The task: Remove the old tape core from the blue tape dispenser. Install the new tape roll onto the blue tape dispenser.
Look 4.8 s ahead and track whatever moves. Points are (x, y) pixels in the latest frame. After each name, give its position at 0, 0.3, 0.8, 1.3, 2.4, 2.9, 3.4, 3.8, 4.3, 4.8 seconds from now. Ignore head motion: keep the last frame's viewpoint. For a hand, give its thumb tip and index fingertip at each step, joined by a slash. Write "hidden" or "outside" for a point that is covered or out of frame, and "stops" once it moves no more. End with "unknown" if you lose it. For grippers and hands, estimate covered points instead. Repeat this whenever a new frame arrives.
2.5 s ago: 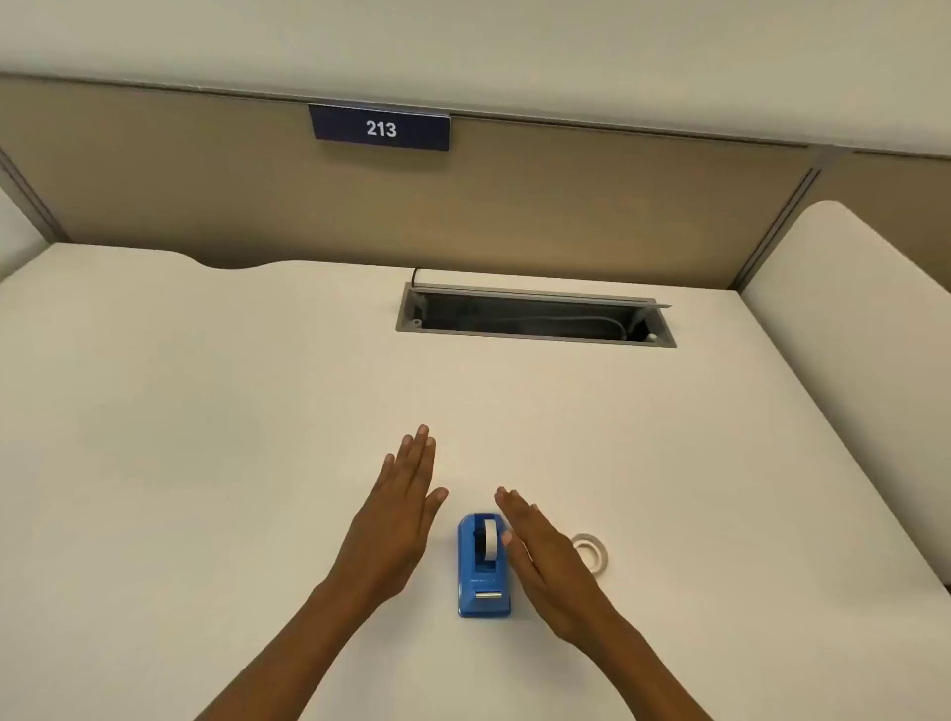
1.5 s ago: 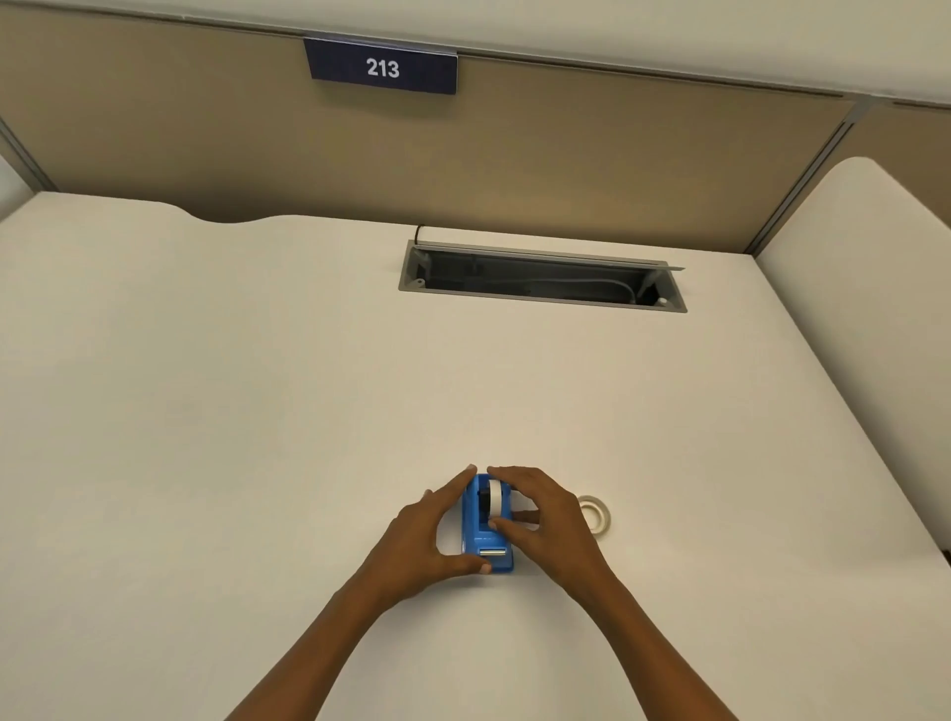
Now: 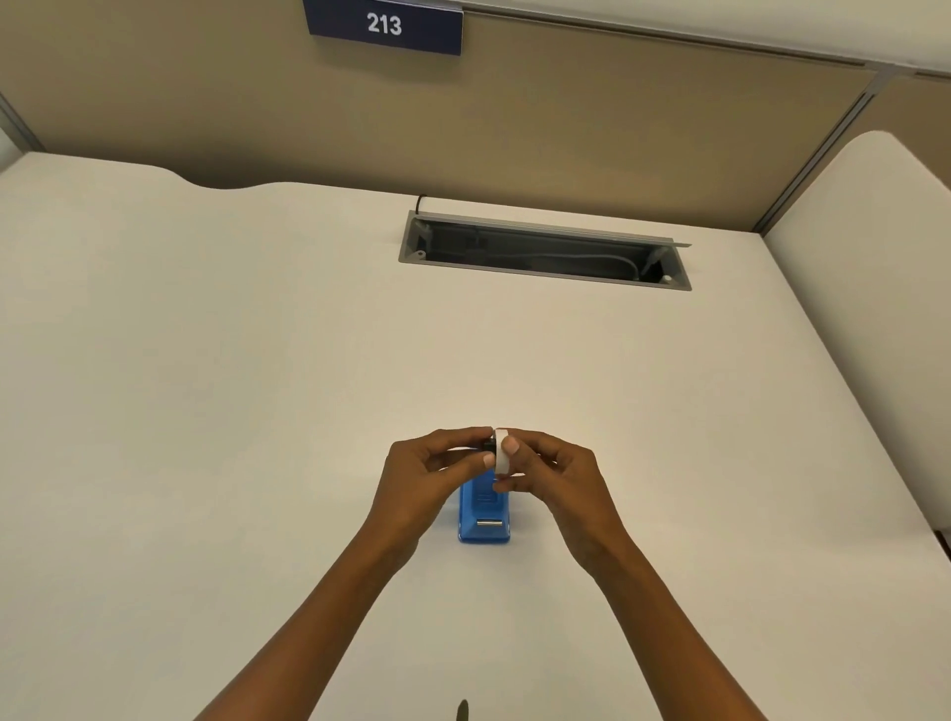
small white tape core: (502, 450) (501, 449) (504, 441) (494, 405) stops
black plastic spindle: (490, 444) (491, 444) (482, 444) (466, 440) (466, 438) (508, 470) (513, 475) (505, 471) (495, 466) (486, 461)
roll of clear tape: (591, 487) (591, 487) (591, 487) (591, 487) (581, 483) (551, 467) (528, 477) (518, 487) (505, 499) (494, 456)
left hand: (490, 453)/(492, 428) (492, 449)/(493, 424) (475, 446)/(480, 429) (459, 442)/(458, 424) (462, 445)/(461, 426) (502, 479)/(503, 454) (503, 479)/(505, 454) (505, 485)/(508, 466) (495, 498)/(494, 477) (475, 490)/(462, 428)
right hand: (508, 443)/(494, 433) (502, 447)/(496, 428) (504, 458)/(508, 408) (483, 418)/(499, 388) (552, 492)/(560, 462) (543, 496)/(548, 441) (522, 508)/(520, 444) (515, 516)/(510, 453) (502, 528)/(501, 471) (486, 479)/(493, 431)

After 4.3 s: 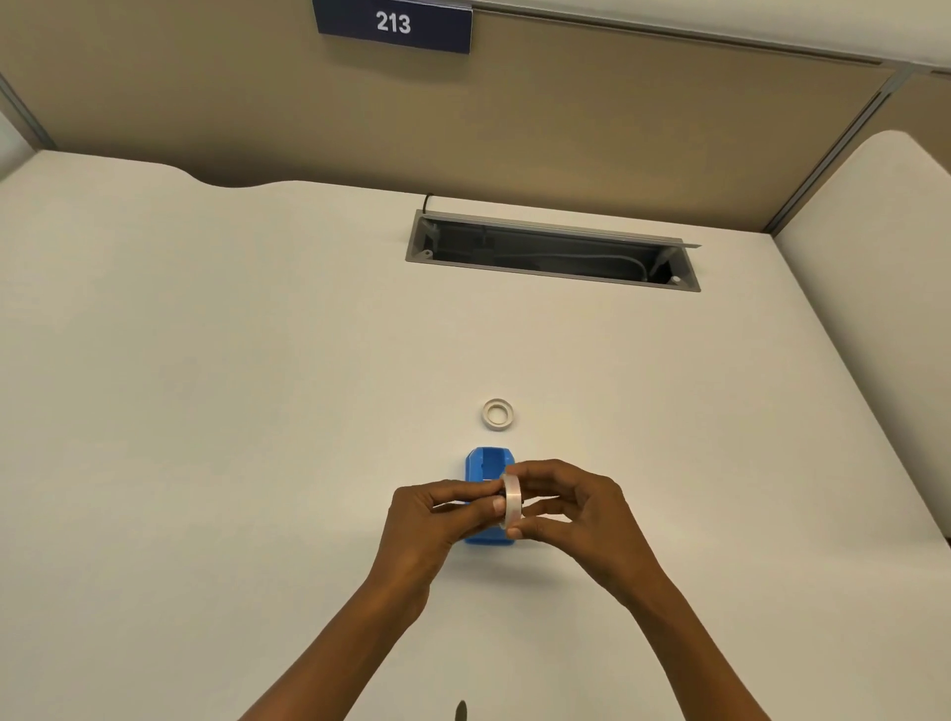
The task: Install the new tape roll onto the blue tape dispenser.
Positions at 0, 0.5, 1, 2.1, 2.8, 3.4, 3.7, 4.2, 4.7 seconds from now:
roll of clear tape: (511, 502) (501, 458) (491, 462) (494, 468) stops
left hand: (500, 501)/(500, 479) (481, 492)/(468, 430) (500, 539)/(475, 440) (498, 489)/(492, 435) stops
right hand: (508, 530)/(507, 473) (492, 481)/(499, 433) (488, 480)/(493, 435) (497, 460)/(497, 451) (511, 462)/(495, 444) (513, 470)/(496, 447) (502, 479)/(495, 446) (497, 469)/(498, 445) (501, 459)/(500, 443)

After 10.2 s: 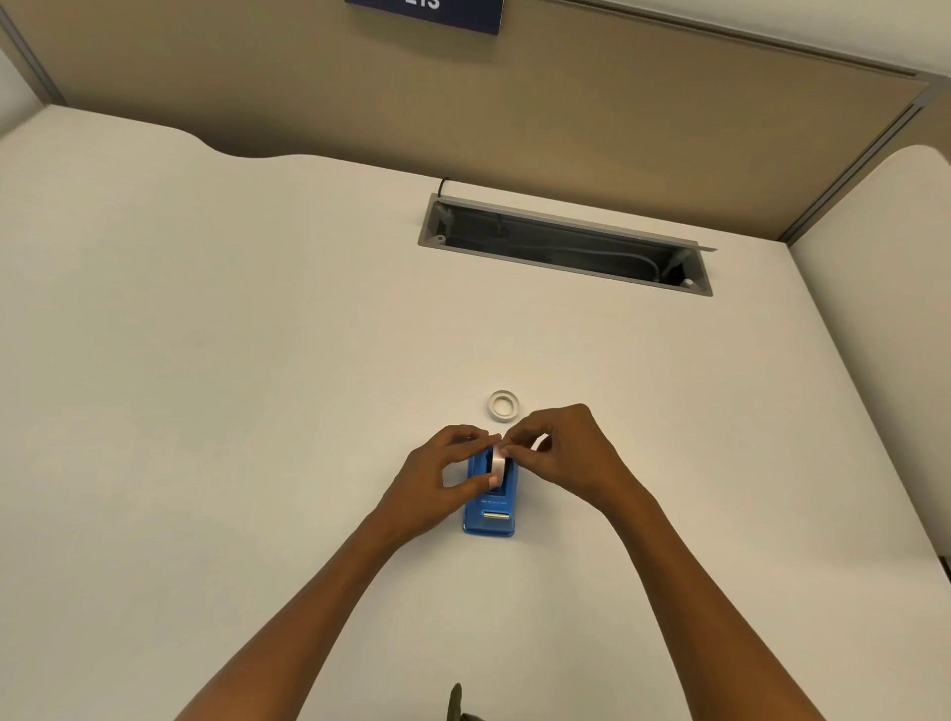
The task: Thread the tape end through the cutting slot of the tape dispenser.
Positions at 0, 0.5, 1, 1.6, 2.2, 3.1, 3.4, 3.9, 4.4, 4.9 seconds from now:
left hand: (498, 473)/(501, 434) (495, 470)/(501, 434) (495, 472)/(498, 434) (497, 471)/(498, 432) (499, 474)/(490, 432) (498, 472)/(492, 437) (499, 472)/(493, 437) (500, 469)/(495, 433) (500, 472)/(495, 438) (509, 521)/(485, 425)

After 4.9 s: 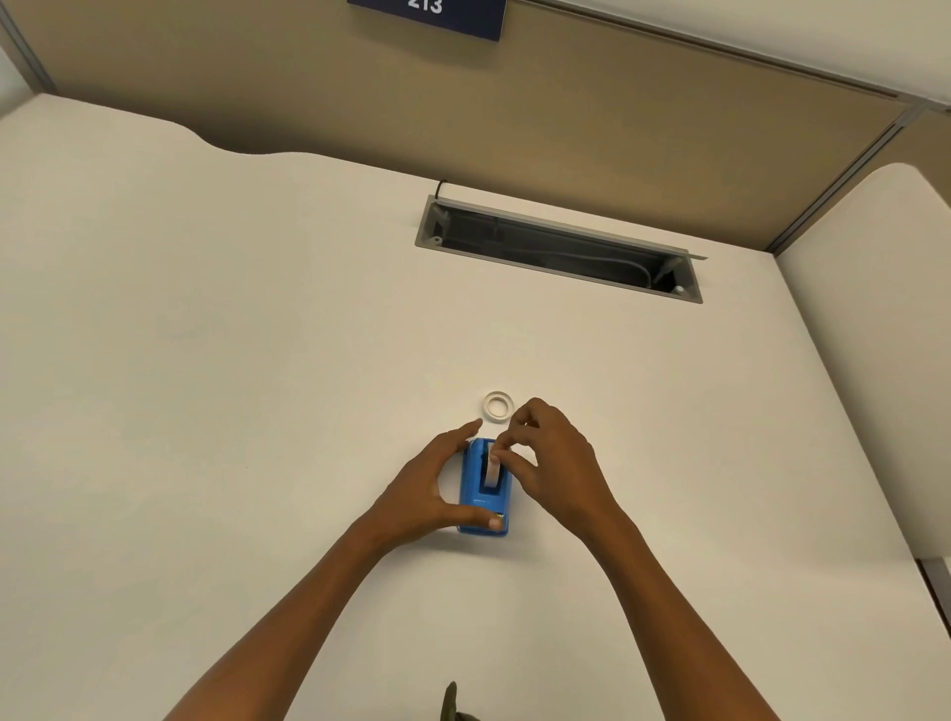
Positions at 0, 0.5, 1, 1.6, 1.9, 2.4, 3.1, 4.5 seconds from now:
right hand: (497, 447)/(496, 446) (507, 460)/(504, 466) (504, 469)/(507, 466) (506, 480)/(509, 478) (502, 494)/(508, 488) (500, 520)/(509, 507) (492, 526)/(502, 517) (496, 542)/(491, 519)

